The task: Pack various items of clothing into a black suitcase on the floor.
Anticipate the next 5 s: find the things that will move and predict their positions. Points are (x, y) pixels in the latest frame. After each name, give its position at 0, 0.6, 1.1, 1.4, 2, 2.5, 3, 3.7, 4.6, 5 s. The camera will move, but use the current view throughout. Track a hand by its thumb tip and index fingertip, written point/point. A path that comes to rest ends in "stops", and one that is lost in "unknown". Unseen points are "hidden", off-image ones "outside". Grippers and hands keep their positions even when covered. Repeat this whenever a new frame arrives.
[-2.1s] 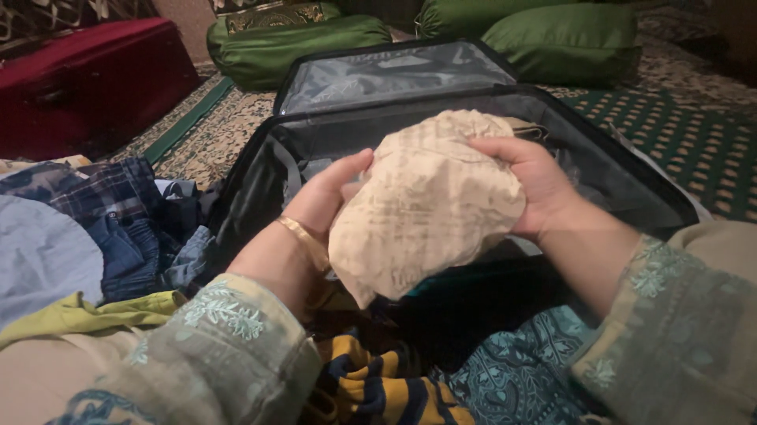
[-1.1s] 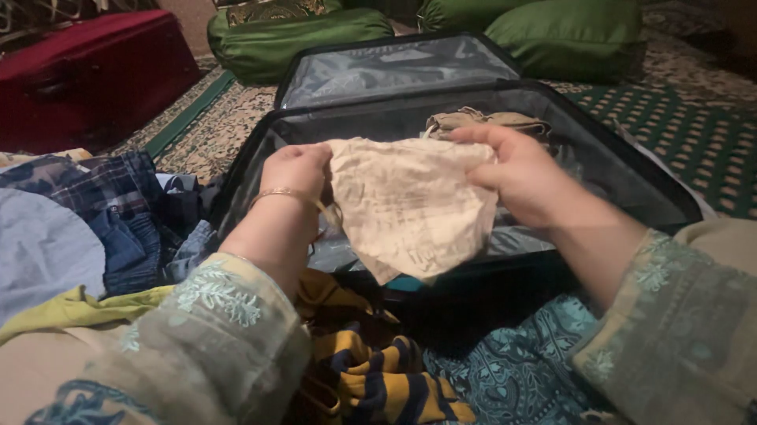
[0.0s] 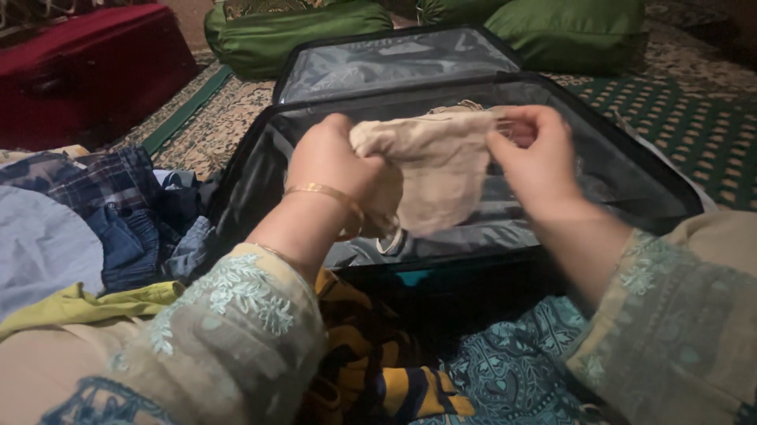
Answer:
cream drawstring shorts: (432, 163) (465, 144) (432, 177) (431, 185) (499, 166) (516, 167) (508, 130) (481, 93) (454, 106) (460, 100)
left hand: (382, 160)/(354, 145) (478, 192)/(445, 169) (386, 166)/(389, 167) (386, 181)/(369, 177) (452, 238)/(441, 229) (465, 248)/(443, 243) (453, 274)/(452, 275) (453, 250)/(435, 262) (424, 215)/(392, 171) (419, 222)/(391, 174)
right hand: (490, 135)/(501, 118) (478, 138)/(446, 143) (474, 148)/(441, 148) (461, 154)/(435, 152) (518, 157)/(499, 150) (547, 143)/(523, 135) (542, 106)/(514, 102) (503, 82)/(481, 74) (444, 106)/(469, 77) (429, 144)/(446, 109)

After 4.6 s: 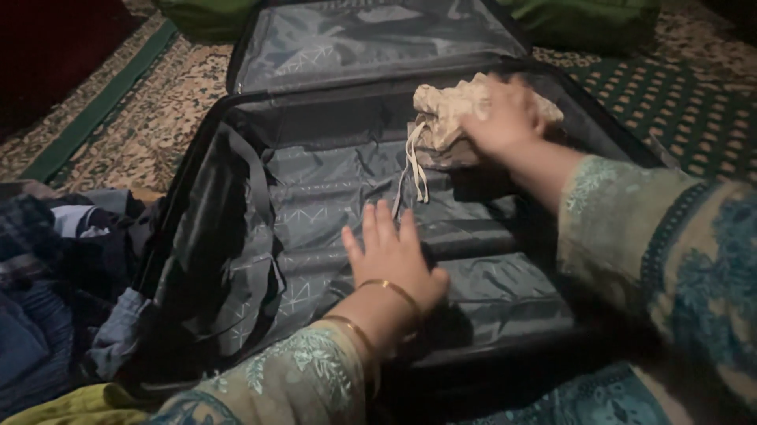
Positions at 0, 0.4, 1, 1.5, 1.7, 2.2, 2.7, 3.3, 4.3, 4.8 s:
cream drawstring shorts: (471, 109) (475, 100) (493, 138) stops
light blue shirt: outside outside outside outside outside outside outside outside outside (55, 310)
left hand: (442, 273)/(401, 208) (434, 279)/(400, 210) (425, 275)/(386, 211) (401, 288)/(349, 237) (348, 287)/(287, 243) (131, 271)/(57, 246) (56, 282)/outside outside outside (370, 250)/(355, 217)
right hand: (464, 114)/(495, 77) (440, 157)/(461, 112) (456, 227)/(462, 177) (414, 301)/(405, 275) (397, 311)/(393, 277) (372, 334)/(371, 300) (284, 324)/(276, 249) (184, 353)/(165, 285) (162, 353)/(149, 268) (361, 198)/(342, 199)

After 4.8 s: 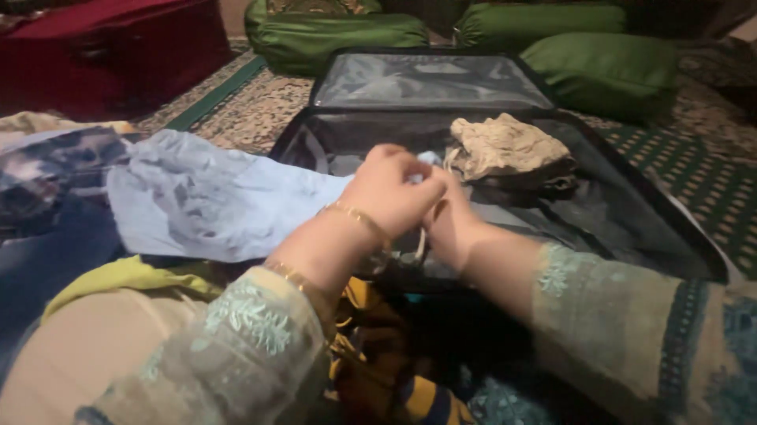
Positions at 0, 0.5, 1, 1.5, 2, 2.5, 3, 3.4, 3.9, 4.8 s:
light blue shirt: (231, 198) (452, 233) (460, 240) (469, 232) (505, 209) (504, 216) (500, 203) (482, 216) (476, 176) (445, 213)
left hand: (440, 182)/(425, 171) (396, 248)/(372, 233) (399, 230)/(387, 243) (475, 204)/(488, 200) (401, 205)/(385, 158) (446, 210)/(454, 189) (430, 171)/(431, 171) (404, 189)/(384, 168) (380, 120)/(383, 108) (385, 244)/(369, 242)
right hand: (423, 171)/(406, 173) (557, 210)/(556, 209) (496, 206)/(491, 195) (467, 234)/(467, 209) (548, 167)/(525, 164) (549, 170)/(524, 173) (559, 166)/(547, 144) (561, 176)/(543, 156) (544, 154)/(550, 128) (520, 248)/(500, 243)

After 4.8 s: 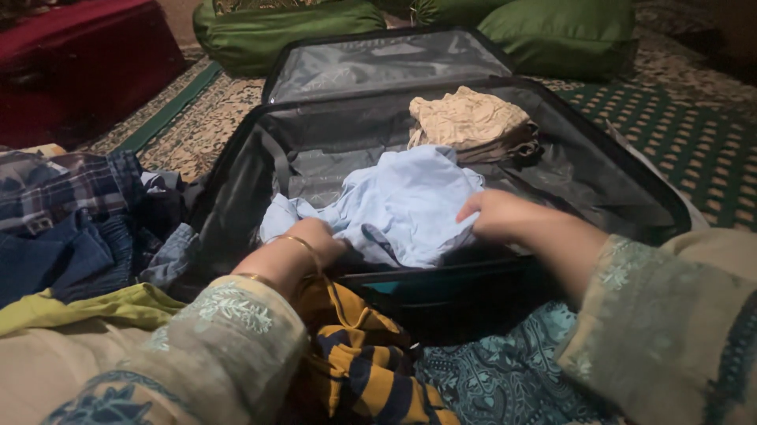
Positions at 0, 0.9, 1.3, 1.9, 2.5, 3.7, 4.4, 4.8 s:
light blue shirt: (396, 207) (403, 205) (379, 206) (383, 203) (398, 206) (384, 203) (400, 213) (400, 211)
left hand: (345, 245)/(331, 245) (350, 215)/(341, 207) (441, 253)/(432, 235) (462, 244)/(448, 238) (432, 208)/(431, 221) (423, 228)/(409, 217) (397, 229)/(400, 222) (365, 230)/(369, 209)
right hand: (479, 230)/(461, 227) (475, 181)/(475, 173) (458, 198)/(440, 192) (473, 177)/(474, 172) (482, 170)/(457, 157) (441, 222)/(438, 234) (476, 231)/(474, 214) (466, 208)/(470, 170)

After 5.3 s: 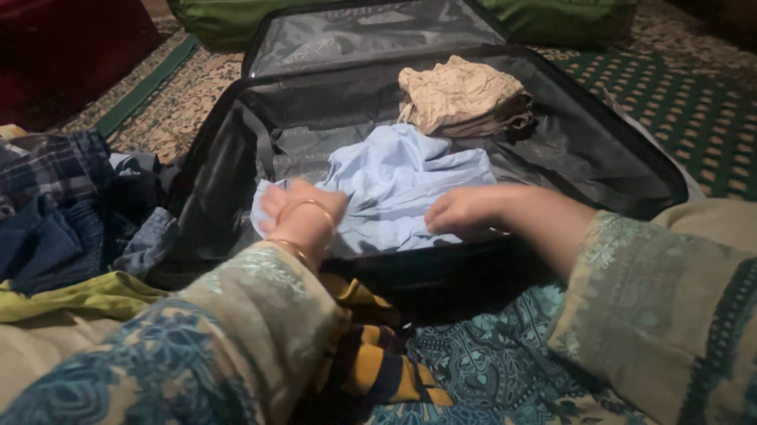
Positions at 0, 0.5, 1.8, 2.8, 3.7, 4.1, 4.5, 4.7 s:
left hand: (339, 209)/(309, 204) (305, 200)/(294, 213) (340, 184)/(314, 148) (348, 216)/(325, 215) (348, 213)/(336, 192) stops
right hand: (434, 234)/(432, 238) (433, 234)/(429, 232) (430, 243)/(427, 242) (450, 173)/(446, 174) (439, 181)/(456, 157) (450, 183)/(448, 178) (440, 199)/(445, 185) (436, 199)/(440, 196)

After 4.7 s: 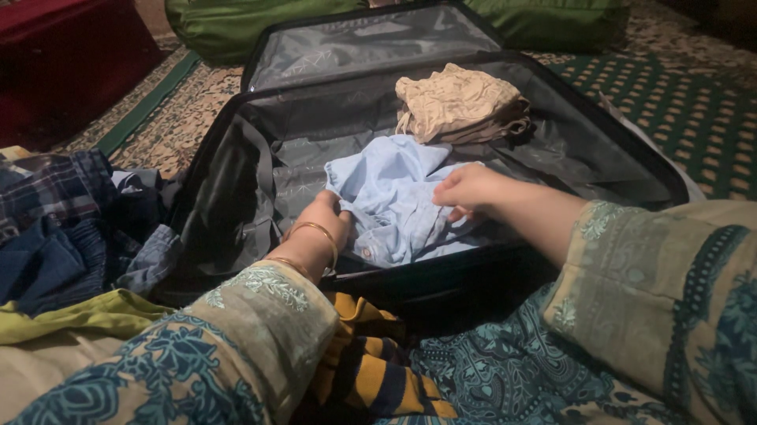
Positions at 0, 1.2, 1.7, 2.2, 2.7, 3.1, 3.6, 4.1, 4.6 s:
light blue shirt: (396, 201) (399, 198) (389, 196) (390, 200) (389, 201) (388, 195) (378, 196) stops
left hand: (348, 212)/(334, 201) (324, 205)/(300, 199) (304, 211)/(288, 200) (300, 211)/(294, 202) (323, 237)/(314, 229) (355, 248)/(350, 234) (363, 272)/(368, 247) (359, 263)/(359, 250) (369, 269)/(365, 250)
right hand: (434, 201)/(438, 198) (477, 161)/(479, 166) (478, 171)/(484, 168) (472, 175)/(476, 182) (473, 211)/(476, 211) (450, 184)/(455, 171) (452, 251)/(428, 232) (454, 253)/(422, 233) (440, 220)/(434, 219)

